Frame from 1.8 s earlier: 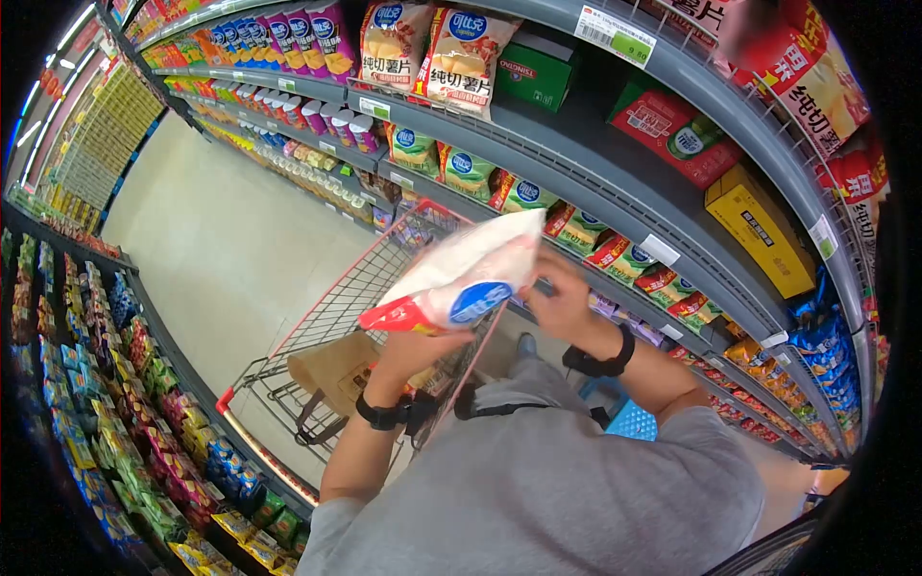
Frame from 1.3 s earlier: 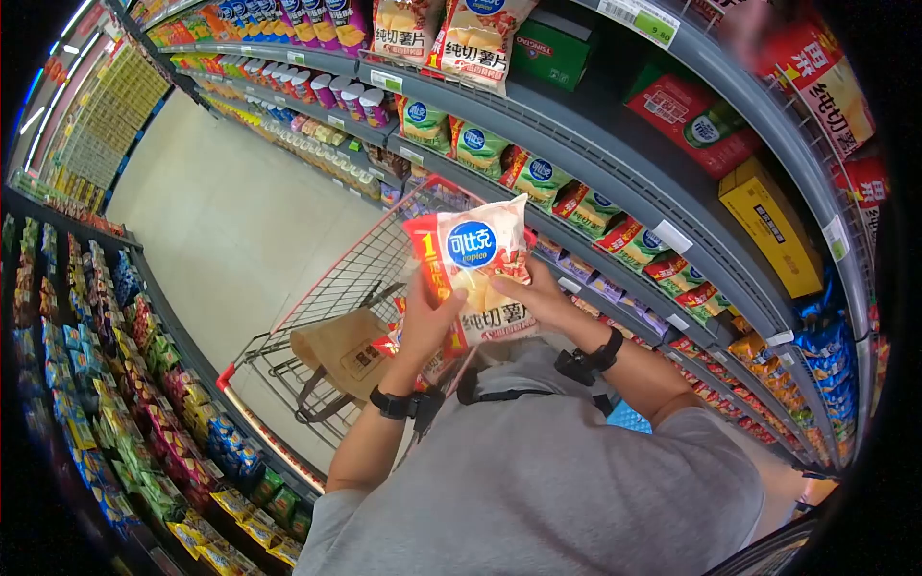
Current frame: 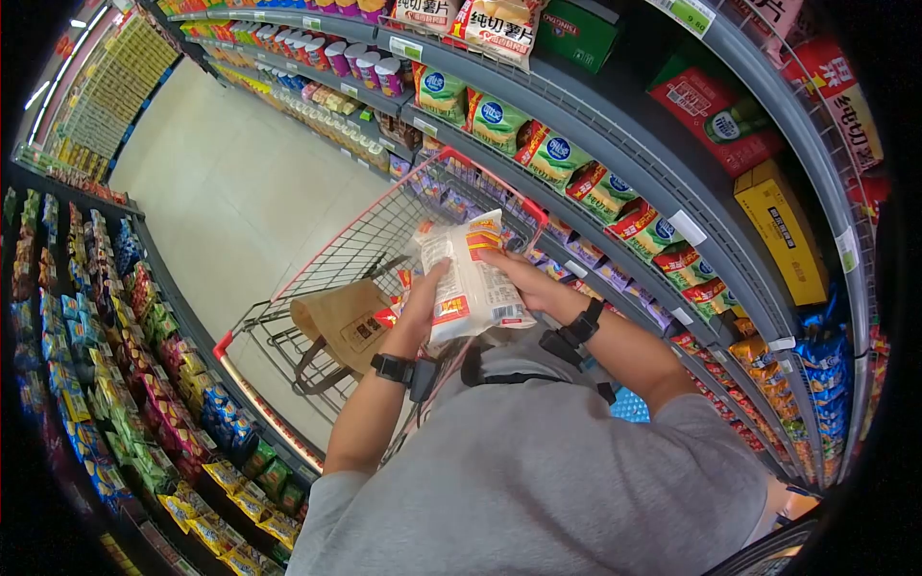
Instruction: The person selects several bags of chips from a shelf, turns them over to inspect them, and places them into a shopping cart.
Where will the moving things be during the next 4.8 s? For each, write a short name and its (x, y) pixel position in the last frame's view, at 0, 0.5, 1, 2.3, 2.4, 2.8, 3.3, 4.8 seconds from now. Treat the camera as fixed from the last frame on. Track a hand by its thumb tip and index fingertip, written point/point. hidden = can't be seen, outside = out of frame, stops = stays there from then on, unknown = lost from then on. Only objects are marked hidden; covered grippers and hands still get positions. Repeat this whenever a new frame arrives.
red and cream chip bag: (470, 278) (456, 266) (421, 289) (402, 319) stops
red and cream chip bag: (500, 24) (500, 24) (500, 24) (506, 245) (538, 254) (642, 286) (648, 295) (432, 281)
left hand: (448, 262)/(462, 264) (451, 280)/(429, 269) (422, 292)/(410, 292) (489, 293)/(471, 253) (516, 291)/(500, 253) (615, 288)/(607, 253) (638, 301)/(624, 279) (435, 279)/(429, 273)
right hand: (481, 254)/(469, 257) (455, 267)/(460, 253) (492, 159)/(505, 131) (522, 293)/(532, 237) (553, 296)/(563, 243) (638, 299)/(631, 281) (660, 332)/(663, 298) (460, 239)/(461, 218)

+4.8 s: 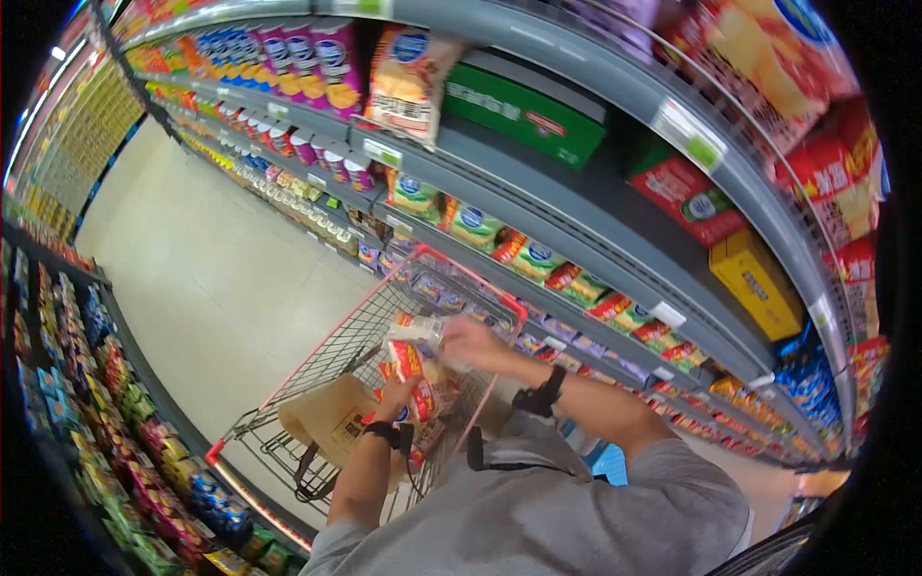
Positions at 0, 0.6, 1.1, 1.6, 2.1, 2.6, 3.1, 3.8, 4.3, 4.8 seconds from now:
red and cream chip bag: (408, 84) (420, 80) (506, 180) (572, 364) (590, 421) (623, 430) (634, 417) (562, 440) (514, 423) (439, 381)
red-trimmed wire shopping cart: (372, 386) (372, 386) (372, 386) (378, 383) (395, 391) stops
left hand: (417, 376)/(410, 369) (392, 415)/(378, 403) (425, 421)/(425, 411) (471, 443)/(468, 414) (491, 447)/(487, 422) (652, 434)/(645, 405) (635, 449)/(642, 419) (576, 440)/(574, 431) (507, 431)/(487, 419) (444, 400)/(435, 396)
right hand: (443, 349)/(442, 326) (401, 77)/(433, 77) (479, 210)/(494, 153) (587, 379)/(590, 359) (617, 428)/(614, 408) (651, 441)/(644, 420) (659, 430)/(656, 413) (609, 439)/(584, 430) (549, 434)/(536, 421) (473, 431)/(467, 415)

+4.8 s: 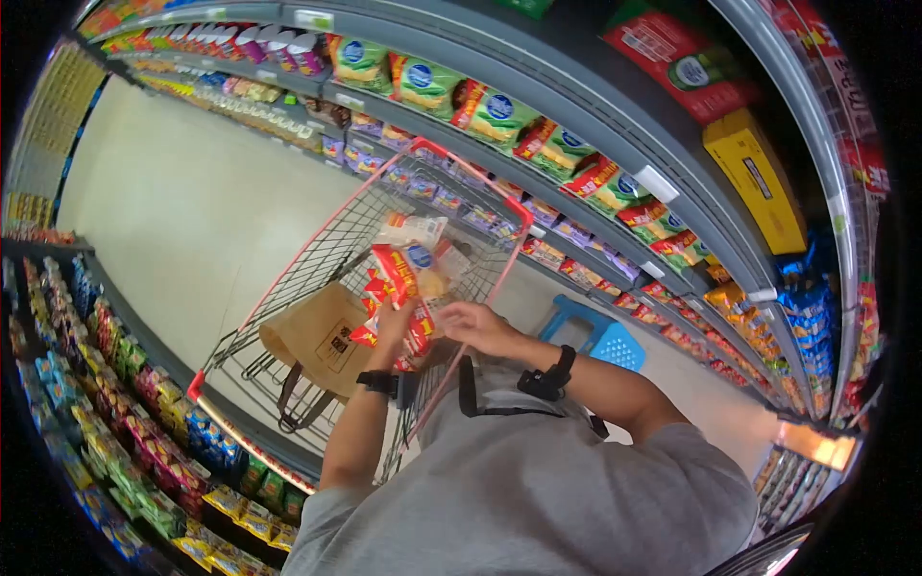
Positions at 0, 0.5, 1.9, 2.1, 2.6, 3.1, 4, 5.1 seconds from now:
red and cream chip bag: (411, 275) (463, 250) stops
green chip bag: (681, 249) (681, 249) (711, 282) (709, 290) (624, 297) (574, 298) (566, 300) (569, 307)
left hand: (415, 297)/(407, 293) (575, 271)/(556, 241) (736, 541)/(745, 531) (722, 575)/outside outside outside outside outside
right hand: (446, 331)/(439, 312) (649, 279)/(659, 268) (704, 281)/(721, 285) (702, 291)/(719, 299) (615, 309)/(642, 301) (568, 318)/(595, 292) (564, 317)/(588, 293) (567, 326)/(591, 301)

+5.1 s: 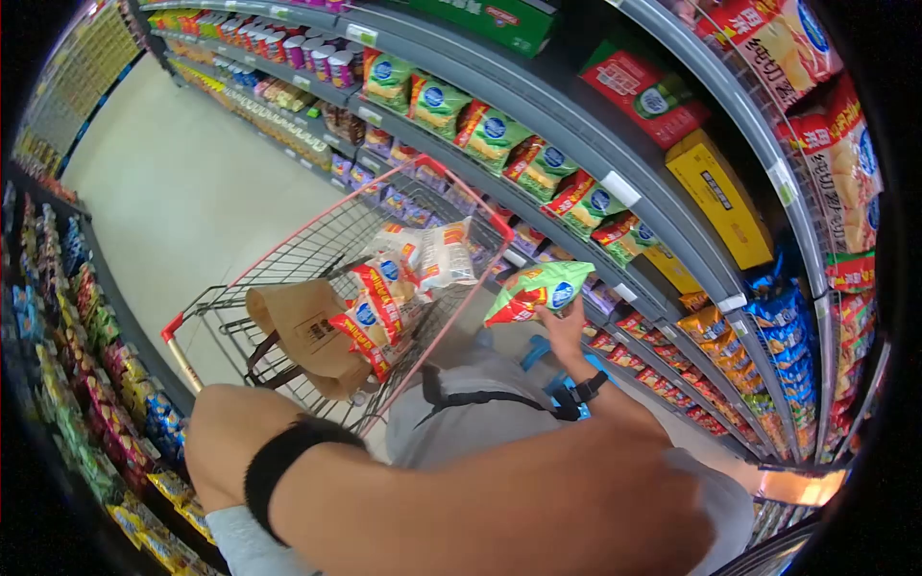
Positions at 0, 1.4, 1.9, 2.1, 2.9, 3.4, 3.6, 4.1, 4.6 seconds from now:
green chip bag: (540, 292) (531, 292) (529, 291) (530, 290) (513, 281) (452, 263) (428, 272) (440, 287) (411, 247)
left hand: (600, 550)/(590, 546) (626, 479)/(609, 486) (698, 435)/(661, 440) (713, 425)/(674, 419) (593, 489)/(580, 474) (436, 323)/(389, 256) (435, 320)/(382, 265) (430, 286)/(415, 260) (430, 279)/(403, 245)
right hand: (537, 308)/(560, 287) (529, 306)/(552, 285) (529, 303)/(552, 283) (526, 303)/(548, 283) (511, 299)/(535, 269) (457, 295)/(472, 250) (440, 319)/(448, 264) (467, 289)/(461, 260) (463, 311)/(457, 263)

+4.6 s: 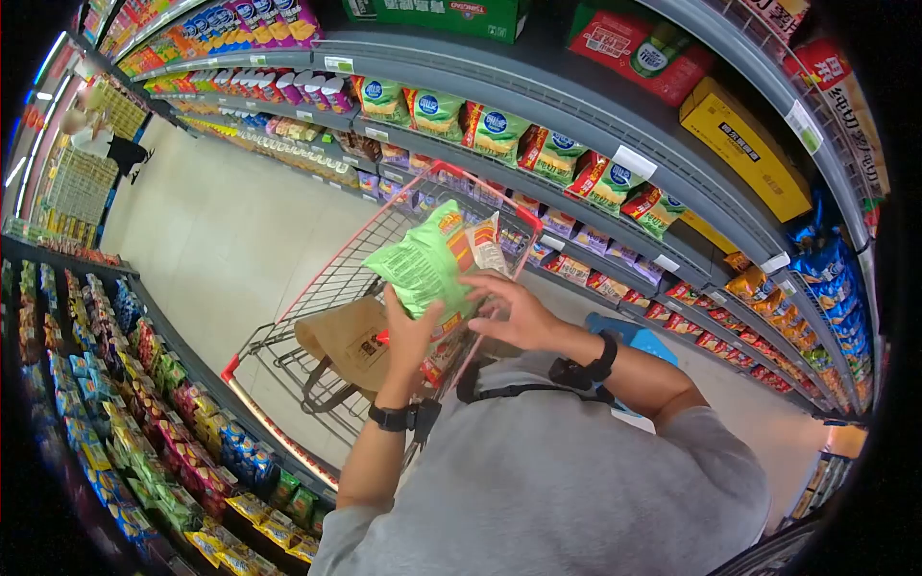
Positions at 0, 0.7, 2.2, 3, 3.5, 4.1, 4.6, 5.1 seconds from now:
green chip bag: (428, 265) (460, 307) (388, 258) stops
green chip bag: (654, 210) (654, 210) (654, 210) (657, 236) (597, 267) (490, 277) (447, 298) (456, 304)
left hand: (441, 300)/(413, 270) (420, 299)/(438, 297) (508, 299)/(509, 304) (583, 279)/(582, 276) (627, 269)/(609, 233) (475, 307)/(456, 284) (409, 305)/(411, 294) (413, 297)/(421, 294)
right hand: (472, 330)/(461, 283) (468, 289)/(455, 288) (657, 246)/(660, 239) (681, 239)/(681, 231) (649, 261)/(653, 233) (503, 279)/(505, 250) (456, 292)/(455, 266) (450, 292)/(443, 291)

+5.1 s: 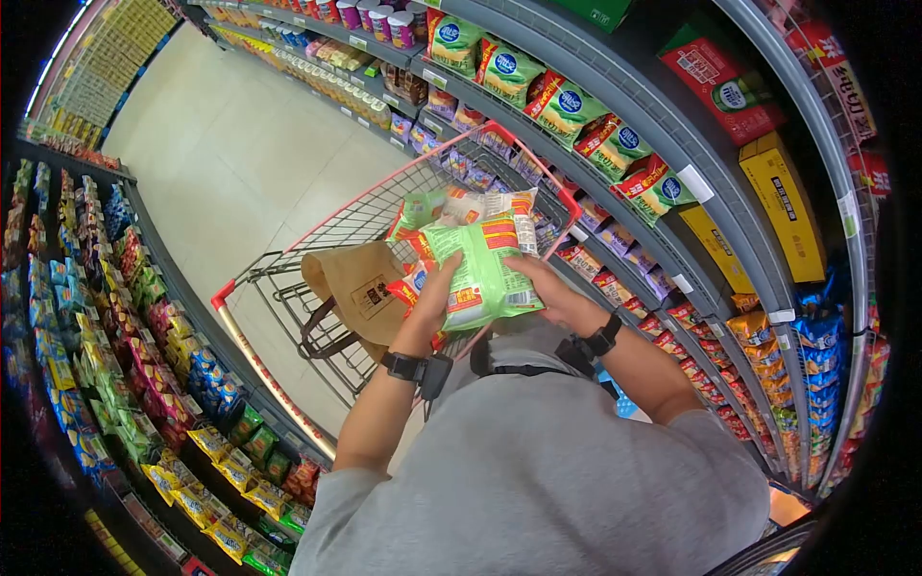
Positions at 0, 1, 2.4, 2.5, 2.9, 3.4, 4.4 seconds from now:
green chip bag: (480, 271) (430, 265) (369, 233) stops
green chip bag: (654, 190) (654, 190) (654, 190) (654, 190) (653, 202) (571, 239) (593, 241)
red-trimmed wire shopping cart: (395, 266) (395, 266) (409, 253) (402, 251) (384, 234) (379, 222) (501, 188)
left hand: (460, 255)/(463, 253) (405, 283)/(413, 285) (486, 317)/(475, 316) (475, 313)/(465, 313) (461, 295)/(471, 267) (466, 289)/(467, 257) (597, 229)/(583, 215)
right hand: (506, 259)/(492, 256) (492, 287)/(493, 265) (671, 213)/(676, 207) (673, 216)/(678, 212) (664, 225)/(672, 215) (588, 253)/(600, 238) (630, 239)/(608, 220)

